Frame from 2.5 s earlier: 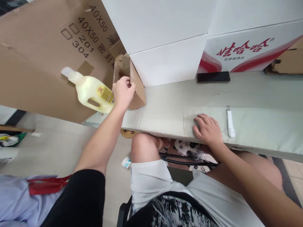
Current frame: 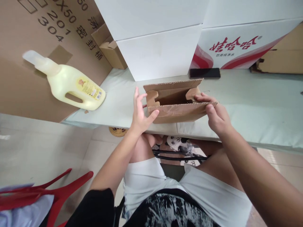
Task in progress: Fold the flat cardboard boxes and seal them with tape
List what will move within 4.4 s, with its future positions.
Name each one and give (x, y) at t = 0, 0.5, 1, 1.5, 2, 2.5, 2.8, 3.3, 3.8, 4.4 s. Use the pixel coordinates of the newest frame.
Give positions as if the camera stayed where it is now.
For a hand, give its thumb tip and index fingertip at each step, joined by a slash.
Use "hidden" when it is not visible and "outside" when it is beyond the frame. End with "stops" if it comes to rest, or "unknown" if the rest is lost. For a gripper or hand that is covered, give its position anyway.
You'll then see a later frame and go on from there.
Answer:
small brown cardboard box: (176, 103) (175, 105) (174, 105) (177, 106) (180, 106) (175, 79) (183, 103) (187, 109) stops
left hand: (159, 111)/(150, 95) (155, 107)/(155, 100) (164, 118)/(155, 99) (171, 120)/(165, 95) (169, 121)/(166, 96) (153, 97)/(157, 92) (160, 113)/(178, 116) (172, 125)/(187, 127) (190, 116)/(187, 121) (192, 115)/(179, 98)
right hand: (205, 105)/(197, 100) (198, 105)/(200, 92) (198, 104)/(190, 101) (199, 104)/(190, 101) (209, 105)/(201, 93) (216, 114)/(214, 101) (205, 126)/(201, 105) (191, 133)/(192, 117) (188, 135)/(189, 117) (218, 118)/(216, 111)

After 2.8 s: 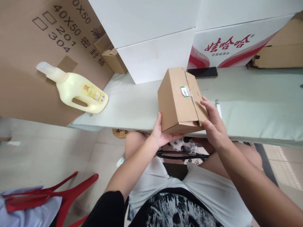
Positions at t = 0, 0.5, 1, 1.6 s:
small brown cardboard box: (181, 102) (186, 107) stops
left hand: (160, 112)/(177, 115) (172, 124)/(187, 126) (186, 113)/(184, 118) (190, 112)/(178, 97)
right hand: (202, 122)/(197, 102) (190, 130)/(190, 114) (187, 132)/(188, 115) (216, 115)/(214, 108)

